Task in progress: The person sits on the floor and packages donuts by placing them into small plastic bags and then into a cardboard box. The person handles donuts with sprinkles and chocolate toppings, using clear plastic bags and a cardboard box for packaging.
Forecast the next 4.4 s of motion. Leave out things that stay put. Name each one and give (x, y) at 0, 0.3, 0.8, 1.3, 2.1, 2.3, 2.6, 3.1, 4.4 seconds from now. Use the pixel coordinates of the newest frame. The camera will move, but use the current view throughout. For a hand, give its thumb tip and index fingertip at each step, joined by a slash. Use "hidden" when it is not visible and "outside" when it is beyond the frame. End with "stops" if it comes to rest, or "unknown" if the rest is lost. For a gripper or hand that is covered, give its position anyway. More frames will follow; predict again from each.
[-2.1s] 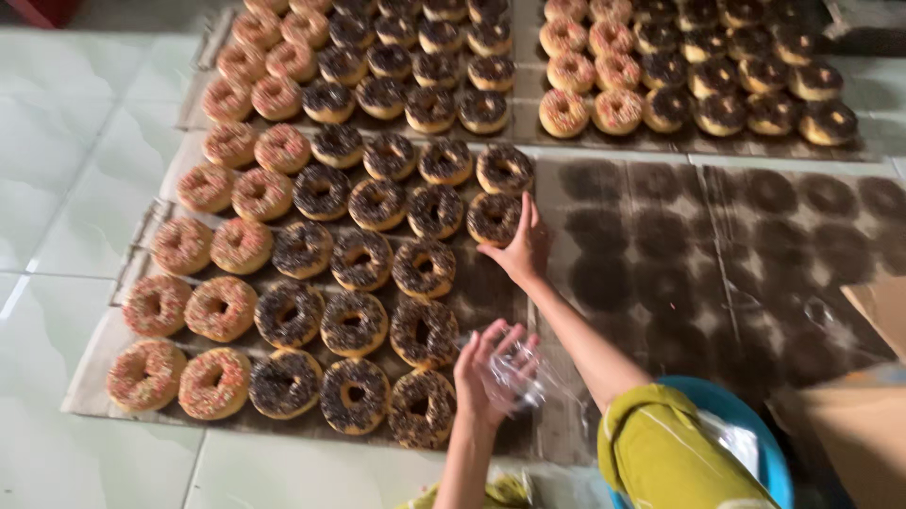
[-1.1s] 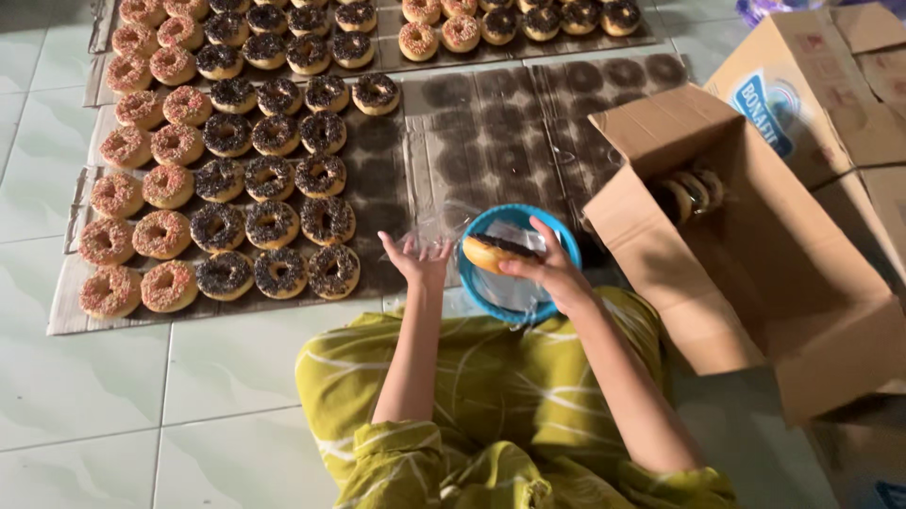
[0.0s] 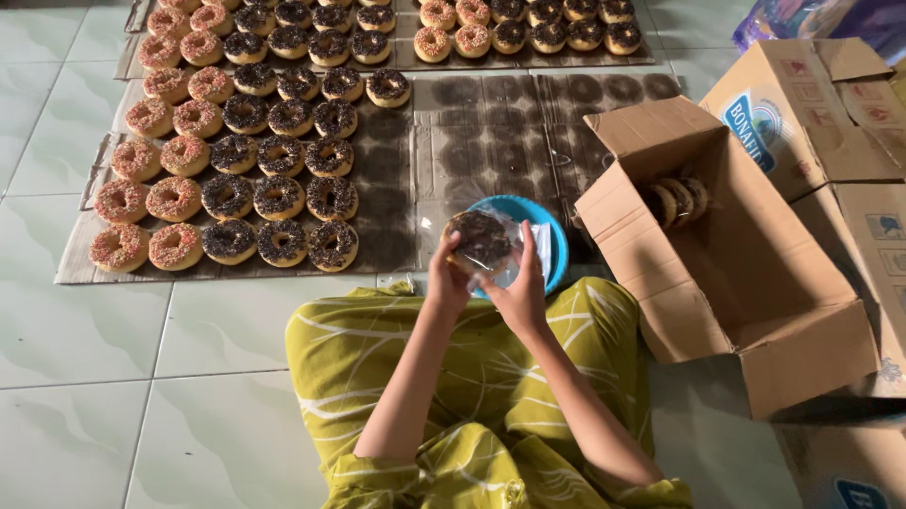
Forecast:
chocolate sprinkle donut: (478, 240) (476, 233) (454, 228) (474, 222) (468, 240) (426, 234) (436, 233) (501, 265) (490, 257)
clear plastic bag: (474, 242) (481, 237) (458, 238) (476, 226) (465, 250) (420, 240) (432, 240) (500, 254) (493, 251)
left hand: (454, 237)/(472, 230) (473, 247)/(490, 239) (462, 249)/(467, 241) (456, 249)/(465, 245) (428, 216)/(466, 215) (382, 227)/(423, 217) (397, 228)/(441, 214) (466, 244)/(470, 243) (457, 225)/(454, 228)
right hand: (477, 278)/(526, 221) (481, 272)/(531, 223) (508, 246)/(502, 250) (503, 244)/(505, 243) (454, 314)/(463, 314) (494, 379)/(497, 377) (486, 279)/(488, 270) (527, 229)/(533, 226) (530, 250)/(523, 239)

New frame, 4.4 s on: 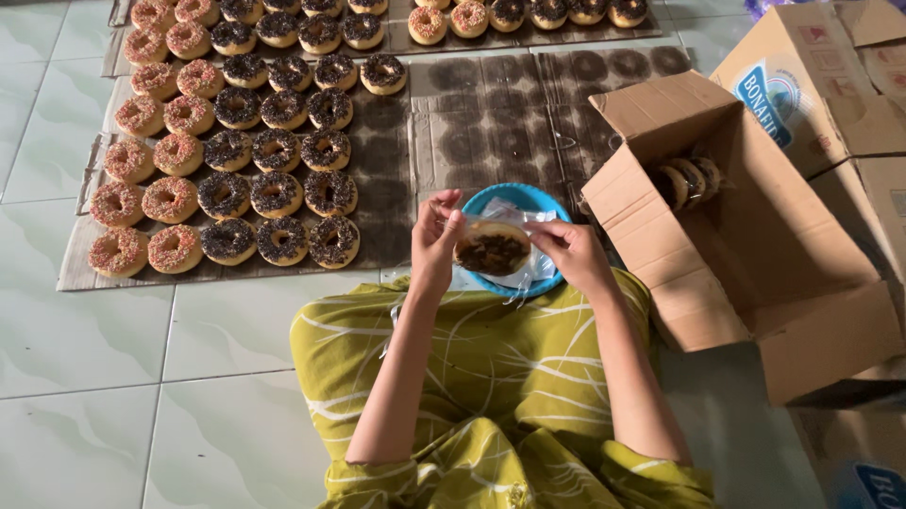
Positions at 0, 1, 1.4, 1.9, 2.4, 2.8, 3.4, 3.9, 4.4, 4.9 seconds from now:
chocolate sprinkle donut: (491, 247) (475, 243) (595, 195) (657, 181) (661, 178) (658, 194) stops
clear plastic bag: (494, 242) (479, 239) (594, 192) (657, 180) (661, 177) (658, 194) stops
clear plastic bag: hidden hidden hidden hidden (493, 235) (498, 228) (472, 304) (473, 328) (437, 307) (484, 267)
left hand: (456, 214)/(454, 217) (422, 220)/(447, 219) (480, 235)/(487, 238) (498, 249)/(488, 223) (492, 238)/(490, 239) (500, 249)/(500, 240) (474, 264)/(469, 263) (471, 256)/(475, 262) (465, 266)/(479, 255) (435, 233)/(453, 214)
right hand: (533, 237)/(525, 225) (555, 231)/(523, 228) (597, 203)/(609, 191) (634, 171)/(648, 167) (649, 154)/(668, 150) (512, 228)/(518, 213) (481, 280)/(475, 266) (501, 274)/(481, 284) (484, 279)/(442, 272) (437, 290)/(438, 243)

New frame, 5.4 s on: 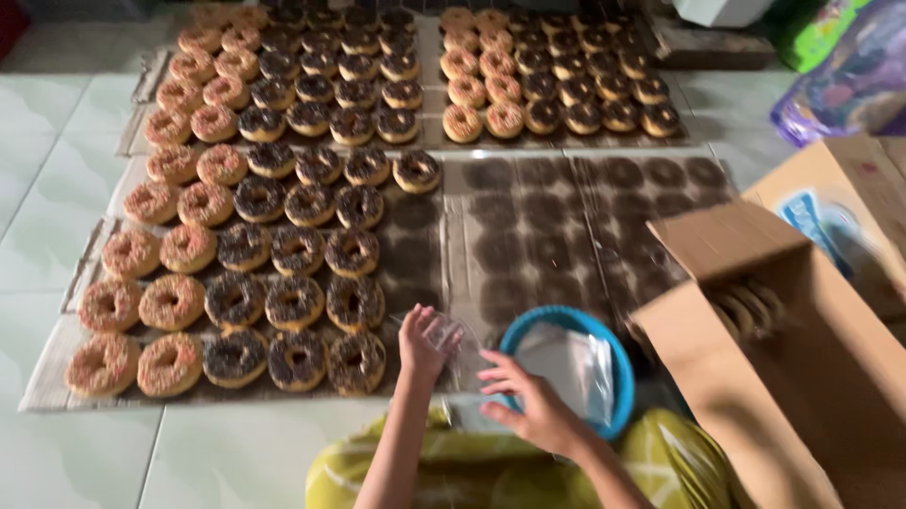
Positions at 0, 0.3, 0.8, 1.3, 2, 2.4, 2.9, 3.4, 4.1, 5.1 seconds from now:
chocolate sprinkle donut: (416, 171) (416, 171) (417, 159) (437, 222) (410, 236) (447, 234) (532, 351) (555, 391) (547, 409) (508, 373)
clear plastic bag: (456, 348) (444, 315) (431, 308) (433, 317) (427, 312) (425, 303) (451, 293) (513, 349) (531, 374) (506, 369)
left hand: (417, 310)/(429, 310) (422, 288)/(443, 284) (406, 281)/(432, 276) (408, 286)/(432, 281) (402, 283)/(425, 279) (396, 278)/(421, 277) (410, 290)/(428, 289) (489, 360)/(469, 322) (498, 360)/(511, 348) (516, 375)/(507, 354)
right hand: (487, 410)/(485, 354) (475, 243)/(490, 208) (408, 184)/(442, 148) (453, 266)/(469, 211) (414, 274)/(435, 210) (452, 253)/(481, 218) (559, 370)/(562, 316) (544, 409)/(591, 349) (539, 448)/(595, 383) (565, 381)/(560, 381)

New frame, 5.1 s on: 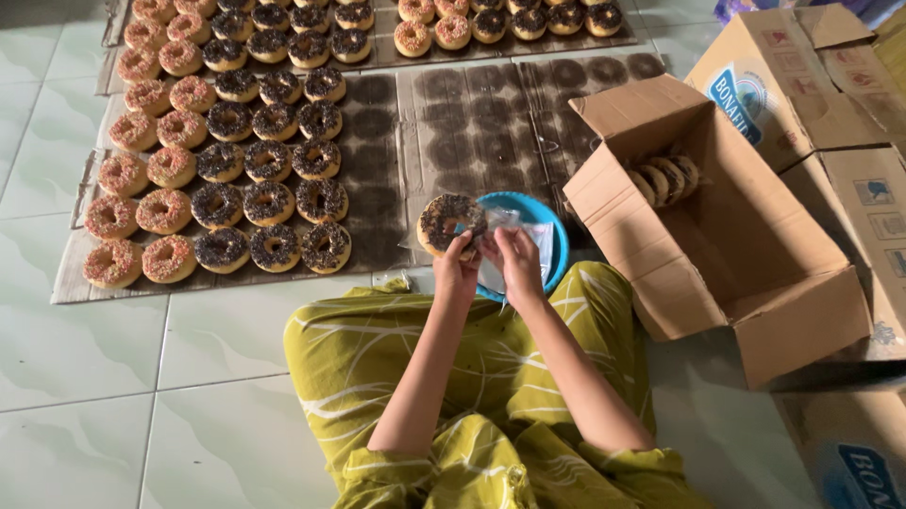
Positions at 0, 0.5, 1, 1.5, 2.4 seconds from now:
chocolate sprinkle donut: (452, 226) (450, 222) (466, 225) (442, 222) (501, 259)
clear plastic bag: (454, 230) (447, 234) (463, 237) (439, 229) (501, 247)
left hand: (464, 235)/(458, 224) (402, 215)/(450, 200) (426, 207)/(463, 204) (398, 214)/(446, 199) (466, 219)/(471, 221)
right hand: (501, 230)/(499, 233) (468, 263)/(467, 261) (458, 297)/(467, 294) (494, 266)/(487, 253) (538, 227)/(529, 223)

